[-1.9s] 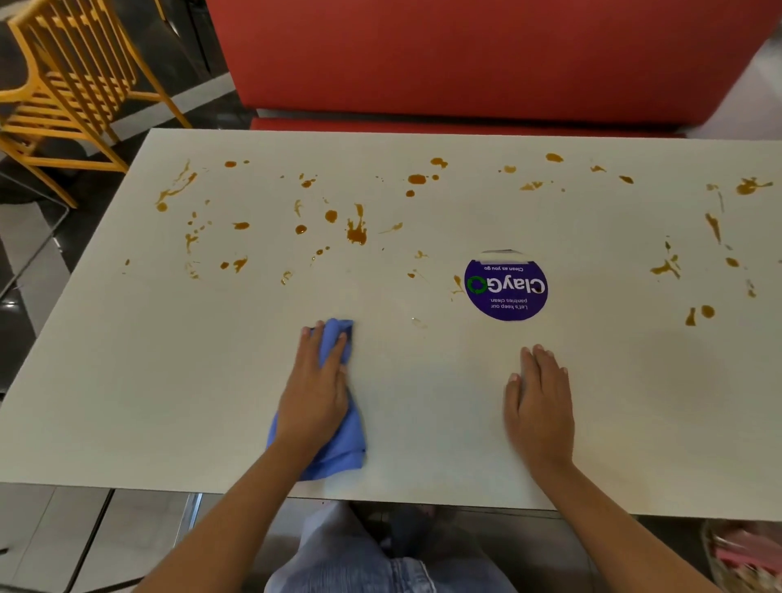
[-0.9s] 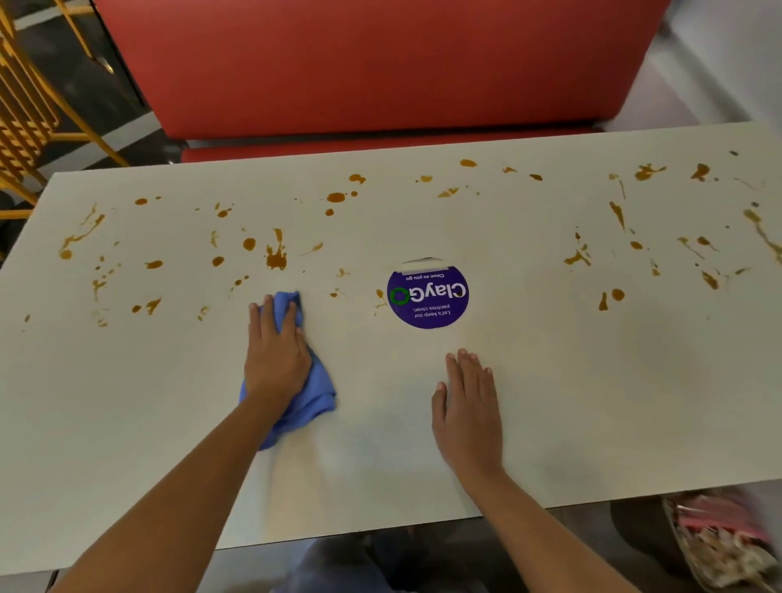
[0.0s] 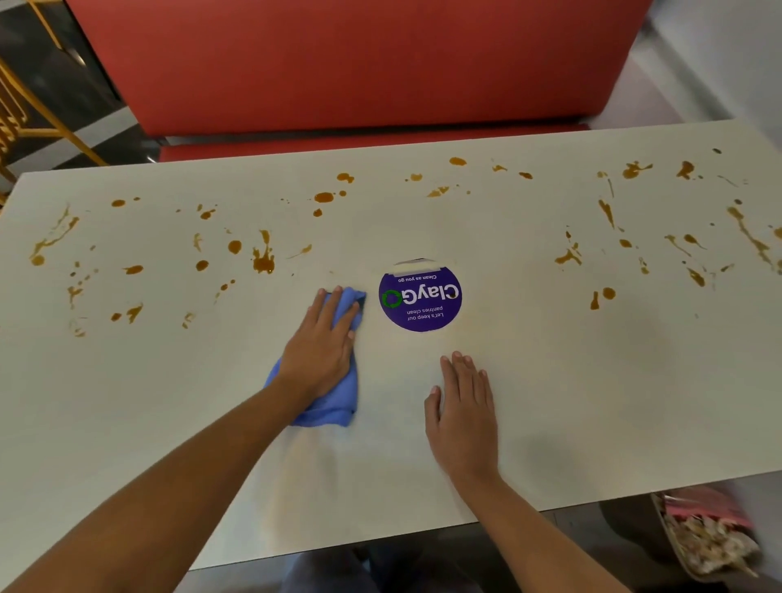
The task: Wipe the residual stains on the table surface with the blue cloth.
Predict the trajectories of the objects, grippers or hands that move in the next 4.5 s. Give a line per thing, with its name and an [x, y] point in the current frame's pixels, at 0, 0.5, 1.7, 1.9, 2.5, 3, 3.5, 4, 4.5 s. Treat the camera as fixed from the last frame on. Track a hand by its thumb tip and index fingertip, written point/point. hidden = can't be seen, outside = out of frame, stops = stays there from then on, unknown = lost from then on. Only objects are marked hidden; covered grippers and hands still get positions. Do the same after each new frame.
blue cloth: [328, 362] [393, 361] [481, 345] [442, 344] [505, 361] [565, 331] [535, 340] [597, 344] [573, 320]
left hand: [352, 326]/[347, 311] [432, 323]/[423, 297] [338, 328]/[333, 301] [340, 326]/[333, 302] [446, 348]/[360, 312] [455, 355]/[366, 315] [454, 355]/[364, 318] [453, 355]/[362, 316] [447, 351]/[365, 329]
right hand: [439, 387]/[448, 364] [440, 378]/[447, 368] [464, 319]/[456, 299] [411, 321]/[398, 312] [481, 340]/[460, 326] [545, 304]/[524, 290] [511, 317]/[490, 306] [572, 316]/[556, 297] [559, 290]/[541, 278]

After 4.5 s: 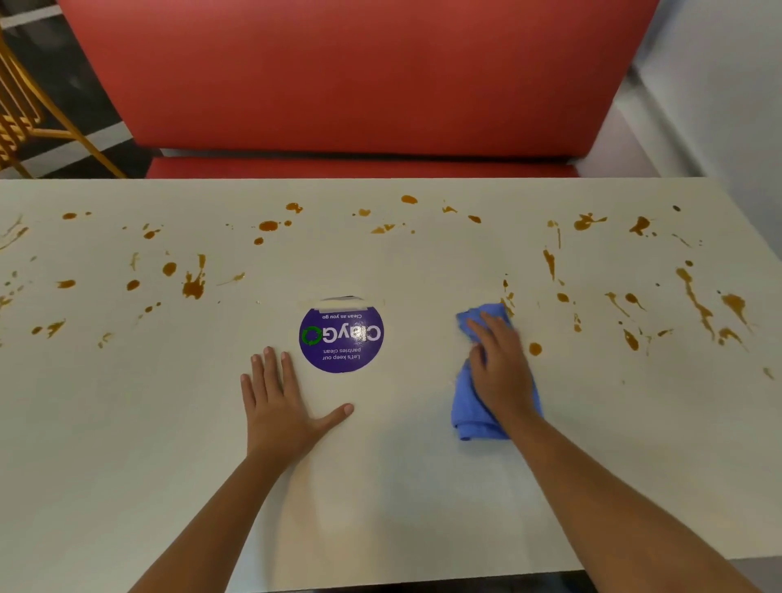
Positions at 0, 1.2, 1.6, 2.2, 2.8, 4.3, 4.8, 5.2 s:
blue cloth: [494, 374] [585, 370] [551, 390] [630, 368] [621, 358] [644, 384] [677, 371] [649, 380]
left hand: [350, 397]/[285, 363] [467, 365]/[418, 338] [476, 371]/[419, 338] [477, 370]/[420, 337] [479, 370]/[419, 338] [559, 372]/[487, 331] stops
right hand: [480, 342]/[470, 326] [564, 345]/[550, 324] [530, 362]/[511, 347] [611, 339]/[589, 325] [605, 331]/[583, 321] [620, 354]/[595, 339] [662, 343]/[641, 325] [629, 349]/[603, 332]

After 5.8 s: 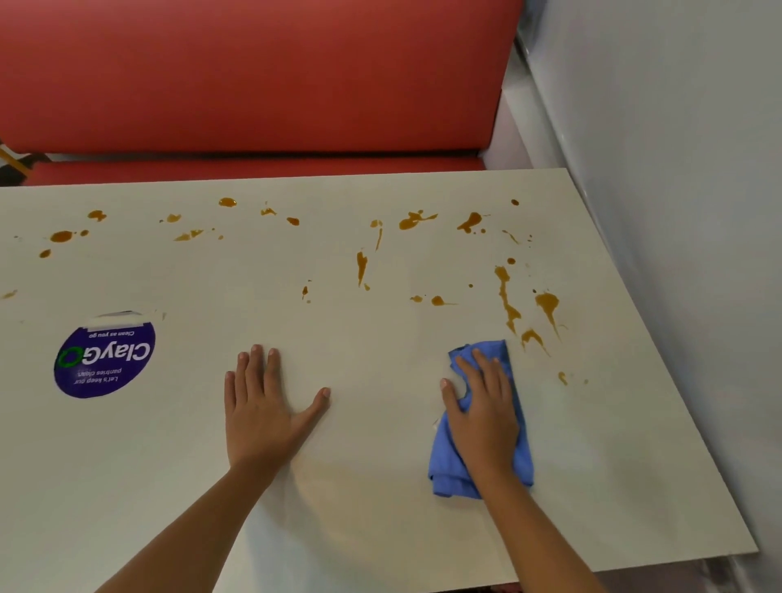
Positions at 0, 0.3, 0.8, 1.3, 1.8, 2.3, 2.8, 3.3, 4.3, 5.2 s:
blue cloth: [480, 421] [510, 403] [491, 414] [576, 422] [579, 374] [630, 410] [568, 367] [638, 416] [611, 332] [588, 315]
right hand: [447, 381]/[455, 362] [489, 362]/[479, 344] [475, 378]/[462, 364] [557, 382]/[547, 366] [575, 334]/[575, 318] [625, 366]/[619, 347] [558, 331]/[556, 313] [638, 373]/[641, 353] [601, 296]/[592, 279] [576, 284]/[570, 268]

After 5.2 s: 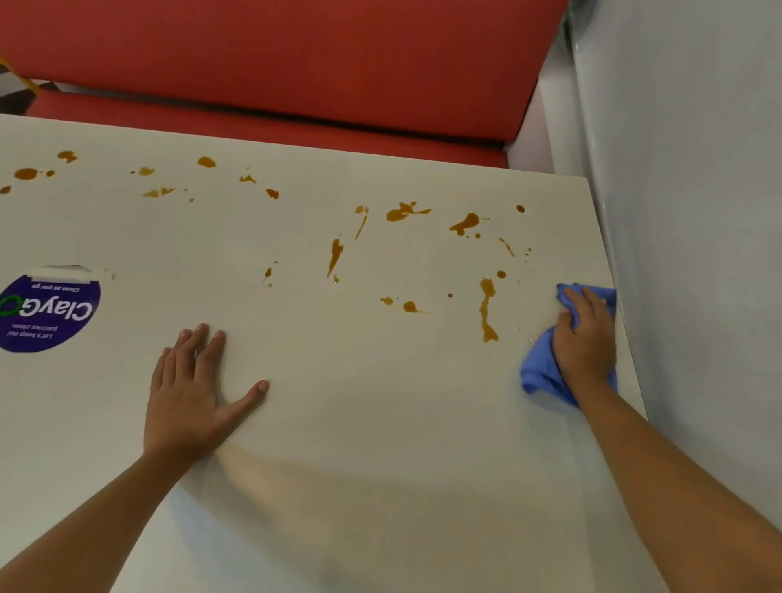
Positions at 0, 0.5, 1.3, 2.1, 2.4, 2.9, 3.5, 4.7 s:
blue cloth: [575, 347] [514, 373] [468, 358] [527, 391] [529, 391] [489, 390] [444, 335] [438, 363]
right hand: [568, 312]/[566, 292] [489, 334]/[477, 319] [448, 323]/[433, 308] [495, 339]/[504, 313] [483, 339]/[508, 314] [444, 366]/[437, 340] [416, 296]/[427, 270] [397, 334]/[396, 308]

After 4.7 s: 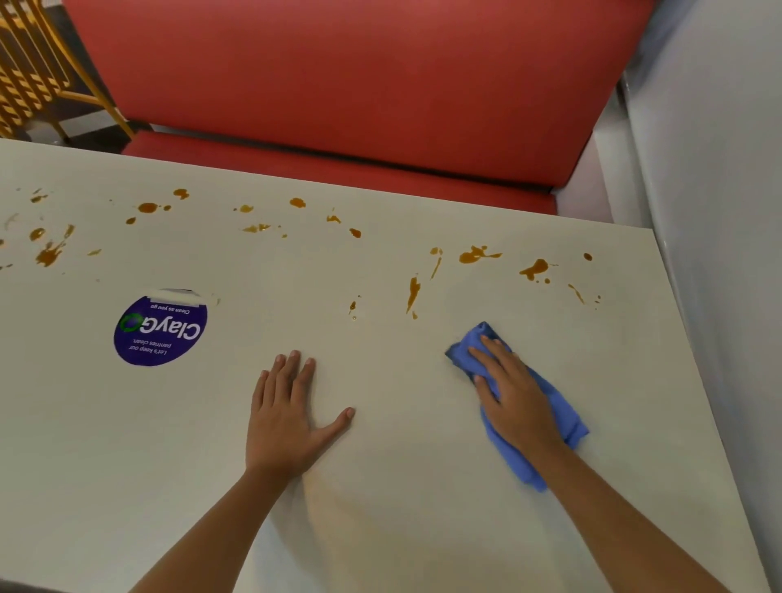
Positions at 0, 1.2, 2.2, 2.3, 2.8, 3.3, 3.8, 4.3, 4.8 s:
blue cloth: [516, 403] [483, 363] [400, 333] [369, 325] [342, 366] [493, 394] [341, 335] [345, 339] [206, 310]
left hand: [351, 405]/[309, 357] [194, 357]/[135, 328] [193, 353]/[135, 328] [191, 353]/[135, 327] [189, 354]/[133, 325] [193, 353]/[137, 327] [192, 350]/[136, 323] [162, 351]/[121, 321] outside
right hand: [476, 373]/[471, 346] [462, 324]/[470, 300] [382, 297]/[392, 276] [348, 291]/[359, 268] [308, 337]/[311, 320] [477, 353]/[490, 330] [308, 315]/[305, 291] [315, 309]/[313, 288] [180, 274]/[194, 252]

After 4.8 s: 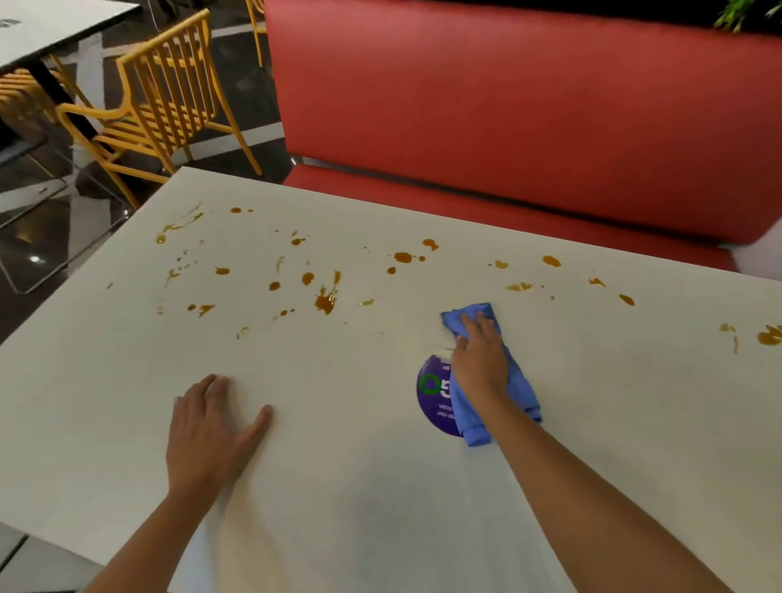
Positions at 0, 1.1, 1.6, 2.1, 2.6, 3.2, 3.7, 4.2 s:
blue cloth: [489, 374] [399, 388] [395, 350] [353, 387] [316, 346] [343, 362] [266, 369] [232, 381]
left hand: [265, 411]/[221, 383] [251, 387]/[201, 365] [183, 382]/[157, 357] [132, 353]/[101, 330] [125, 352]/[104, 328] stops
right hand: [465, 334]/[467, 309] [363, 374]/[367, 340] [381, 312]/[397, 290] [327, 356]/[328, 328] [296, 311]/[307, 286] [327, 324]/[337, 301] [237, 338]/[248, 318] [192, 349]/[202, 330]

